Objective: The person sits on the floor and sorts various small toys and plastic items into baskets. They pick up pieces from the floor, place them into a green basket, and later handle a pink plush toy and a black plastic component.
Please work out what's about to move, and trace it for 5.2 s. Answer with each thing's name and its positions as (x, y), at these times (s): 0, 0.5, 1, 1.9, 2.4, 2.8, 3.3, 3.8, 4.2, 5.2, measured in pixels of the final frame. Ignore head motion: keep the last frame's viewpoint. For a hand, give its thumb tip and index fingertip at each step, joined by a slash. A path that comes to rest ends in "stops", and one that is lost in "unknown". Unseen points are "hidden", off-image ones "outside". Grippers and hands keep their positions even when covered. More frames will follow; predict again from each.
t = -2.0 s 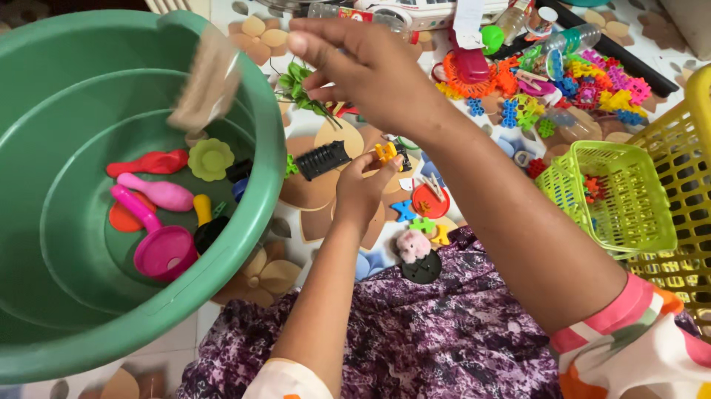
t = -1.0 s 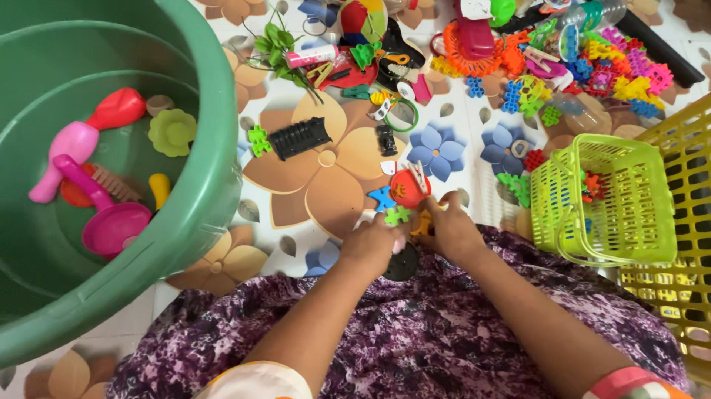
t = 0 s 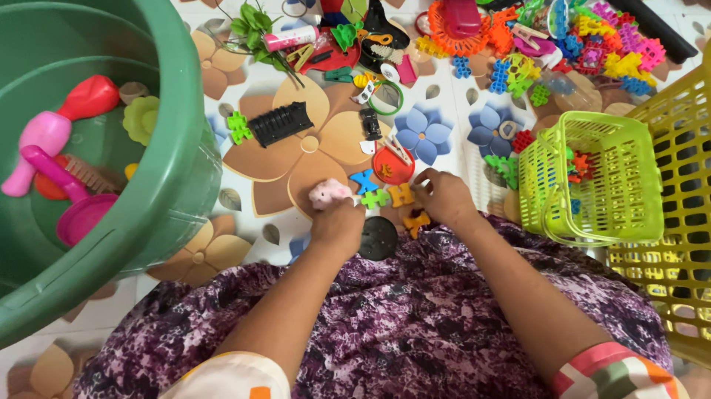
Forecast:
round red lid: (393, 164) (393, 164) (393, 164) (393, 164) (393, 164) (401, 178) (395, 163) (335, 99) (151, 34) (142, 131)
yellow plastic building piece: (401, 195) (425, 183) (486, 167) (607, 133) (585, 152) stops
left hand: (352, 223)/(357, 214) (363, 210)/(358, 203) (349, 148)/(349, 141) (361, 156)/(363, 153) (372, 165)/(371, 159) (387, 174)/(380, 164) (382, 169)/(377, 158) (321, 120)/(316, 108) (161, 79)/(184, 54) (351, 201)/(354, 190)
right hand: (413, 192)/(419, 183) (410, 198)/(420, 176) (405, 214)/(409, 205) (657, 132)/(608, 122) (457, 149)/(449, 137) (397, 199)/(404, 194) (421, 159)/(409, 156) (414, 150)/(406, 164) (410, 167)/(399, 176) (385, 243)/(388, 208)

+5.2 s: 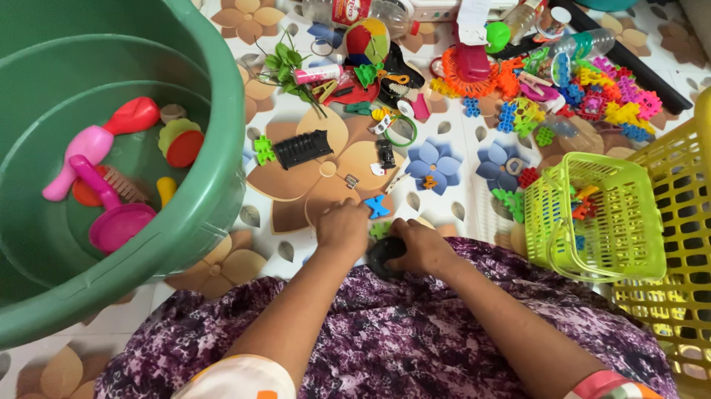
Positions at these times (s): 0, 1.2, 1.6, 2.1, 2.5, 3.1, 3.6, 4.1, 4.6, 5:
pink plush toy: hidden (365, 204) (374, 195) (398, 164) (367, 175) (375, 181) (380, 178) (379, 186) (389, 196) (406, 186)
black plastic disc: (387, 257) (411, 192) (410, 196) (428, 183) (406, 203) (411, 196) (402, 201) (405, 221) (404, 234) (404, 234)
left hand: (360, 222)/(364, 213) (370, 210)/(367, 191) (376, 197)/(378, 182) (383, 180)/(390, 177) (365, 175)/(363, 165) (374, 179)/(375, 167) (374, 179)/(375, 170) (370, 178)/(363, 167) (377, 192)/(367, 180) (394, 195)/(390, 179)
right hand: (391, 266)/(395, 232) (406, 191)/(409, 183) (402, 196)/(404, 184) (424, 179)/(423, 168) (401, 204)/(409, 198) (403, 199)/(396, 194) (397, 211)/(389, 192) (404, 226)/(415, 189) (394, 207)/(395, 196) (421, 190)/(421, 189)

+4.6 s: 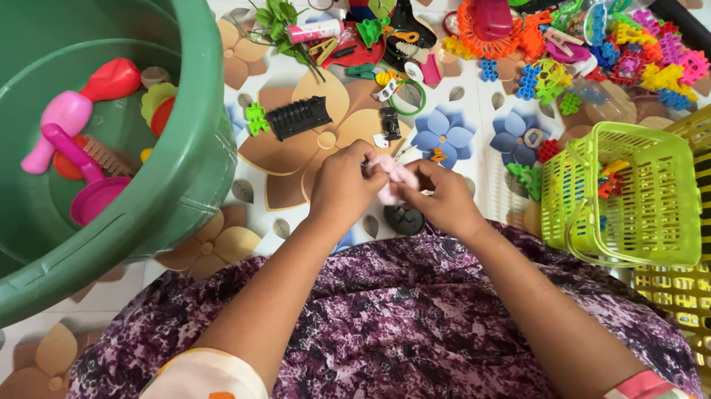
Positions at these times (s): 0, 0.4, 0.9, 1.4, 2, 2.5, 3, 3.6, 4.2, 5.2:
pink plush toy: (392, 177) (410, 168) (412, 183) (425, 151) (436, 183) (446, 179) (426, 196) (430, 205) (417, 194) (439, 170)
black plastic disc: (404, 218) (404, 218) (404, 218) (404, 218) (404, 218) (404, 218) (404, 218) (404, 218) hidden (393, 174)
left hand: (381, 173)/(369, 159) (398, 176)/(394, 160) (409, 163)/(408, 155) (423, 181)/(410, 170) (405, 145)/(424, 155) (425, 145)/(440, 174) (413, 172)/(417, 174) (418, 169)/(419, 178) (391, 146)/(405, 162) (386, 178)/(385, 158)
right hand: (398, 189)/(400, 177) (427, 171)/(427, 170) (410, 201)/(406, 182) (460, 168)/(433, 144) (460, 143)/(431, 150) (484, 127)/(457, 139) (436, 156)/(418, 165) (431, 157)/(410, 174) (446, 188)/(408, 165) (467, 170)/(437, 145)

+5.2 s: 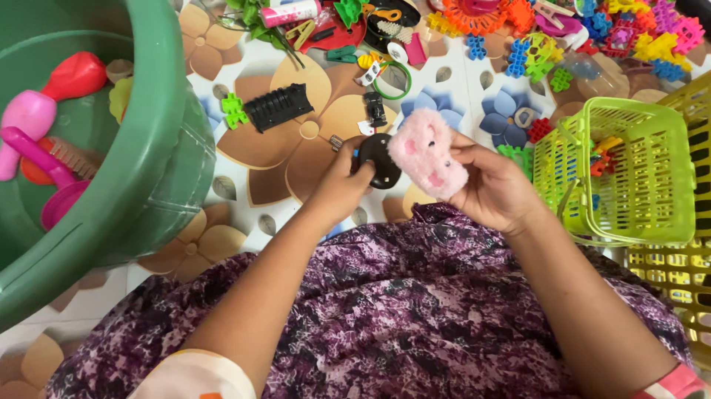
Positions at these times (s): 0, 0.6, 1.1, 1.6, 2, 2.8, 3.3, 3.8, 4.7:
pink plush toy: (428, 154) (429, 156) (430, 161) (426, 181) (433, 171) (425, 168) (443, 151) (425, 168) (434, 155)
black plastic disc: (379, 161) (373, 161) (389, 162) (388, 166) (387, 170) (390, 170) (406, 138) (393, 150) (407, 131)
left hand: (375, 165)/(373, 144) (394, 165)/(400, 143) (398, 165)/(404, 154) (416, 171)/(408, 160) (421, 173)/(413, 161) (398, 150)/(407, 139) (427, 169)/(406, 156) (420, 173)/(400, 174) (416, 154)/(418, 167)
right hand: (457, 152)/(425, 127) (453, 153)/(425, 127) (457, 157)/(422, 132) (436, 159)/(414, 157) (445, 139)/(430, 139) (438, 149)/(422, 155) (457, 134)/(445, 132) (434, 147)/(432, 155) (455, 130)/(438, 133)

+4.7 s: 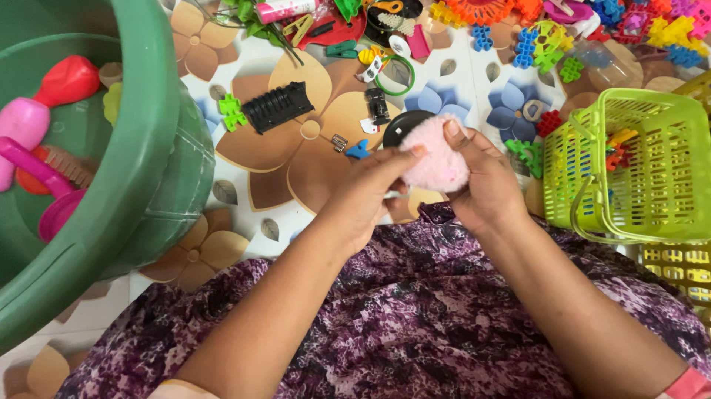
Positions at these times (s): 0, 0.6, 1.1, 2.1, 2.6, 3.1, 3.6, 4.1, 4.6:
pink plush toy: (435, 154) (429, 150) (425, 164) (425, 162) (412, 174) (412, 162) (412, 153) (406, 155) (421, 138)
black plastic disc: (407, 131) (407, 120) (392, 145) (397, 139) (406, 204) (394, 193) (386, 185) (387, 188) (410, 173)
left hand: (416, 154)/(419, 167) (400, 141)/(400, 146) (418, 158)/(412, 155) (415, 159)/(400, 149) (392, 144)/(401, 161) (377, 133)/(381, 146) (366, 126)/(376, 136) (363, 139)/(371, 140) (391, 148)/(394, 150)
right hand: (456, 128)/(439, 131) (459, 122)/(439, 125) (441, 141)/(429, 154) (445, 131)/(423, 134) (430, 145)/(424, 161) (420, 178)/(406, 151) (426, 167)/(421, 139) (418, 171)/(414, 143) (445, 152)/(439, 134)

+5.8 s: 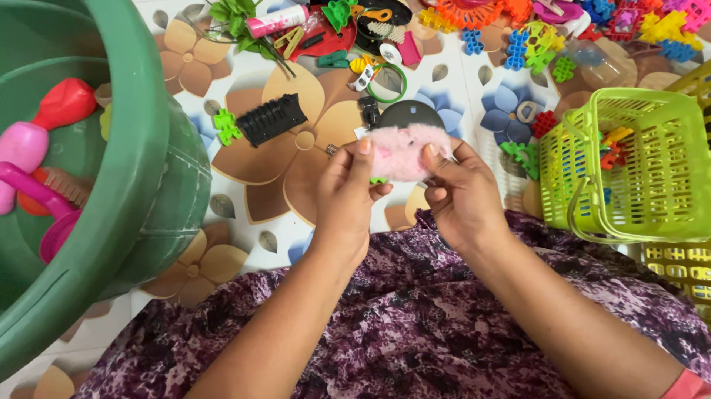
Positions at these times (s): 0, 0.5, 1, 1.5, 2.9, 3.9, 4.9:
pink plush toy: (407, 153) (401, 153) (392, 167) (377, 206) (403, 169) (365, 215) (403, 169)
black plastic disc: (410, 117) (410, 124) (387, 186) (361, 231) (361, 231) hidden hidden
left hand: (364, 144)/(378, 148) (363, 137)/(378, 140) (385, 167)/(361, 153) (371, 205)/(368, 205) (374, 144)/(389, 151) (355, 198)/(341, 189) (377, 146)/(373, 153)
right hand: (434, 147)/(433, 140) (427, 159)/(421, 142) (419, 172)/(404, 151) (395, 209)/(393, 196) (444, 128)/(421, 128) (375, 195)/(381, 193) (431, 132)/(410, 139)

